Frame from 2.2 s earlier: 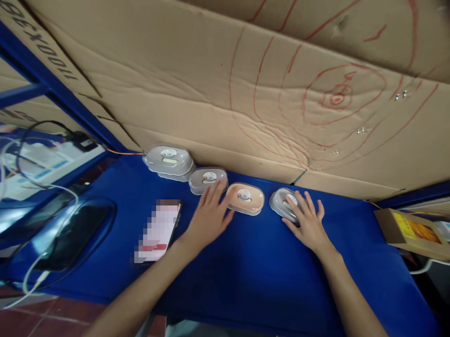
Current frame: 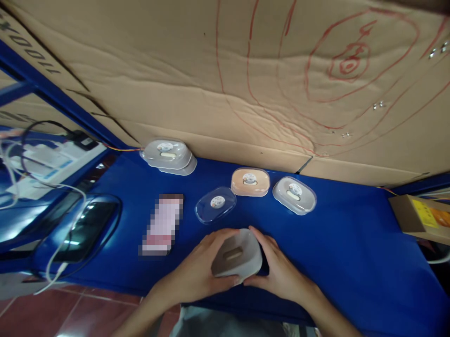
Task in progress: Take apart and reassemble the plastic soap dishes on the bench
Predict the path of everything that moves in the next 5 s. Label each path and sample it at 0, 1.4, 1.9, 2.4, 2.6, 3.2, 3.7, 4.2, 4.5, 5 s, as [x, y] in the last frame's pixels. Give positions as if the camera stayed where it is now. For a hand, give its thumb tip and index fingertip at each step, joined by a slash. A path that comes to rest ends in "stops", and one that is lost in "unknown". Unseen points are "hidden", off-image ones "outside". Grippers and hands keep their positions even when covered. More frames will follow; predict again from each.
clear lid with sticker: [215, 204] [212, 187] [221, 218] [222, 219] [234, 243] [219, 224] [207, 174] stops
gray slotted soap tray: [236, 255] [220, 220] [222, 222] [223, 224] [235, 247] [219, 227] [207, 177] stops
peach slotted soap tray: [250, 183] [250, 183] [250, 183] [250, 183] [250, 183] [250, 183] [251, 183] [252, 214] stops
left hand: [232, 281]/[238, 234] [213, 197]/[212, 175] [219, 237]/[222, 210] [221, 242]/[221, 209] [227, 266]/[234, 230] [212, 240]/[219, 214] [242, 195]/[247, 166] [250, 202]/[247, 174] [255, 192]/[254, 172] [251, 227]/[251, 202]
right hand: [247, 283]/[251, 228] [241, 269]/[231, 244] [249, 258]/[241, 237] [248, 262]/[250, 227] [247, 282]/[255, 228] [251, 260]/[249, 226] [253, 253]/[249, 224] [259, 251]/[253, 237] [257, 252]/[250, 241] [262, 249]/[253, 232]

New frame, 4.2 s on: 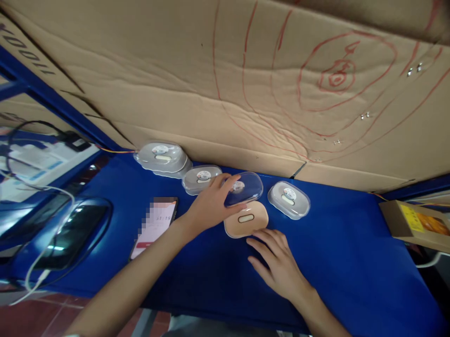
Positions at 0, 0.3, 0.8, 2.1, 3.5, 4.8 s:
clear lid with sticker: [243, 188] [248, 185] [246, 185] [246, 185] [246, 185] [238, 244]
peach slotted soap tray: [246, 219] [245, 218] [244, 218] [245, 212] [232, 249] [237, 246]
cream soap dish base: [246, 221] [245, 220] [245, 224] [233, 261] [232, 252] hidden
left hand: [245, 206]/[243, 179] [251, 197]/[250, 177] [245, 232]/[246, 207] [242, 207]/[244, 187] [227, 269]/[225, 230] [231, 267]/[231, 220]
right hand: [253, 256]/[247, 242] [251, 257]/[244, 246] [256, 254]/[247, 237] [236, 282]/[233, 274] [249, 273]/[234, 265] [241, 264]/[233, 242]

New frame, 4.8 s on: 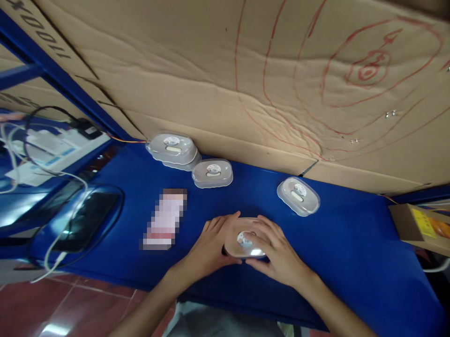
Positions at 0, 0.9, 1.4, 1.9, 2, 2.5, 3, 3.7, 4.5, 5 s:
clear lid with sticker: [299, 194] [297, 193] [265, 238] [271, 208] [274, 207] [274, 207] [274, 207] [274, 207] [274, 207] [303, 192]
gray slotted soap tray: [298, 197] [296, 194] [261, 245] [245, 287] [249, 273] [246, 267] [257, 255] [285, 207] [254, 234] [259, 229]
cream soap dish base: hidden hidden hidden [245, 284] [249, 272] [247, 270] [242, 276] [266, 260] [253, 238] [258, 233]
clear lid with sticker: [247, 238] [257, 187] [253, 173] stops
peach slotted soap tray: [246, 240] [257, 190] [253, 176] stops
left hand: [239, 259]/[240, 214] [247, 201]/[251, 175] [250, 253]/[255, 207] [228, 241]/[238, 231] [226, 233]/[237, 225] [241, 290]/[235, 233] [234, 306]/[229, 236] [249, 276]/[260, 242] [245, 245]/[235, 210] [253, 249]/[255, 205]
right hand: [249, 257]/[243, 236] [288, 210]/[298, 190] [280, 256]/[273, 224] [270, 244]/[268, 218] [257, 296]/[248, 244] [252, 308]/[240, 260] [260, 283]/[250, 247] [277, 226]/[282, 201] [255, 259]/[249, 236] [296, 206]/[301, 190]

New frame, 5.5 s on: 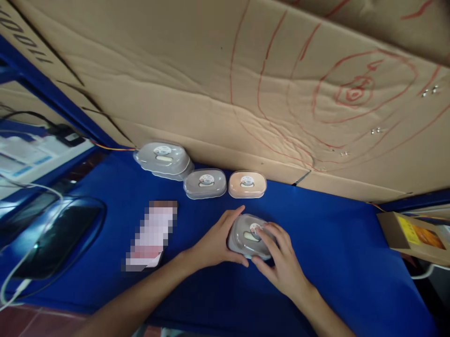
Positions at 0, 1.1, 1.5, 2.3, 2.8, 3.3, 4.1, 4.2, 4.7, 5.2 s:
clear lid with sticker: [253, 233] [251, 235] [252, 234] [295, 199] stops
gray slotted soap tray: [251, 237] [250, 239] [251, 238] [294, 202] stops
clear lid with sticker: [205, 182] [205, 182] [205, 182] [218, 226] [214, 210] stops
gray slotted soap tray: [205, 184] [205, 184] [205, 184] [217, 231] [226, 253] [237, 248] [240, 262] [241, 264] [245, 260] [240, 252]
cream soap dish base: hidden hidden hidden hidden [227, 253] [237, 251] [237, 274] [238, 277] stops
left hand: [249, 271]/[245, 207] [248, 268]/[245, 213] [249, 264]/[245, 211] [225, 244]/[230, 210] [223, 221]/[221, 197] [241, 261]/[245, 232] [238, 252]/[235, 265] [237, 253]/[235, 265] [248, 281]/[248, 260] [243, 253]/[246, 239]
right hand: [256, 256]/[256, 231] [254, 261]/[254, 234] [260, 256]/[255, 232] [265, 250]/[258, 234] [244, 279]/[233, 274] [251, 270]/[243, 258] [255, 282]/[244, 279] [255, 287]/[244, 284] [254, 284]/[247, 284] [253, 276]/[246, 276]

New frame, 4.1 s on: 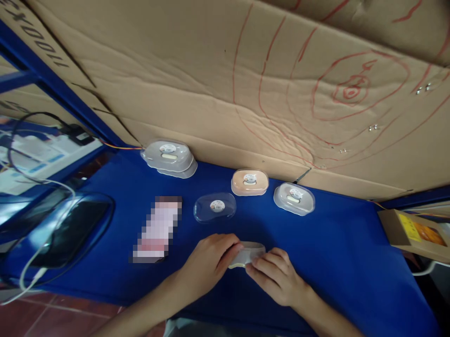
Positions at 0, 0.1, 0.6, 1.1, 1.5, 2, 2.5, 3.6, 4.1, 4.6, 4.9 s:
gray slotted soap tray: [243, 253] [244, 255] [252, 253] [247, 246] [231, 231] [206, 213] stops
cream soap dish base: [240, 263] [240, 266] [241, 268] [242, 269] [228, 272] [205, 259] stops
clear lid with sticker: [250, 180] [250, 180] [250, 180] [250, 180] [250, 180] [250, 180] [251, 195] [252, 189] stops
peach slotted soap tray: [250, 183] [250, 183] [250, 183] [250, 183] [250, 183] [250, 183] [251, 198] [253, 222] [253, 223] [253, 228] [256, 238]
cream soap dish base: hidden hidden hidden hidden hidden hidden hidden [252, 225] [253, 230] [254, 235] [255, 243]
left hand: [240, 244]/[237, 257] [240, 246]/[237, 257] [250, 272]/[250, 253] [245, 245]/[248, 233] [230, 246]/[235, 233] [234, 269]/[244, 247] [224, 241]/[233, 218] [251, 236]/[251, 235] [241, 213]/[242, 222] [245, 221]/[242, 235] [252, 228]/[246, 242]
right hand: [257, 272]/[246, 270] [257, 277]/[246, 274] [256, 274]/[249, 275] [255, 268]/[248, 268] [238, 291]/[245, 300] [273, 227]/[265, 216] [253, 210]/[251, 192] [266, 231]/[270, 207] [267, 235]/[273, 216] [274, 244]/[263, 243] [264, 247]/[260, 245]

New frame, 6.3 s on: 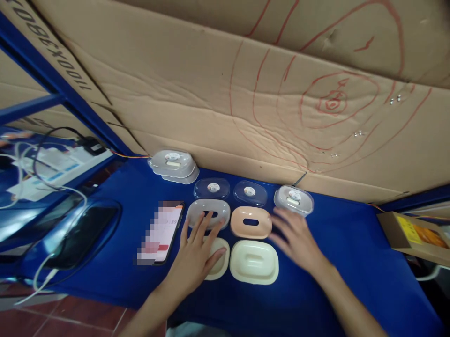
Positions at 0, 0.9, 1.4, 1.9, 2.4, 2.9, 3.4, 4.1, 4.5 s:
gray slotted soap tray: [293, 201] [258, 261] [262, 262] [306, 238] [293, 230] stops
cream soap dish base: hidden [256, 261] [258, 262] [294, 302] [304, 281] [301, 279] stops
gray slotted soap tray: [209, 215] [209, 215] [209, 215] [209, 215] [209, 215] [209, 215] [199, 218] [194, 254] [191, 253]
cream soap dish base: [206, 259] [206, 259] [206, 259] [206, 259] [206, 259] [206, 259] [198, 266] [204, 259] [204, 259]
left hand: [221, 245]/[224, 222] [256, 282]/[245, 234] [257, 285]/[249, 234] outside/[302, 294] [287, 301]/[295, 278] [197, 286]/[198, 250] [191, 278]/[196, 251] [186, 274]/[184, 253] [183, 270]/[176, 240]
right hand: [270, 235]/[267, 219] [283, 221]/[287, 197] [269, 293]/[261, 235] [305, 253]/[302, 230] [295, 249]/[291, 227] [272, 256]/[266, 236] [214, 236]/[212, 210] [220, 278]/[210, 249] [221, 276]/[209, 249]

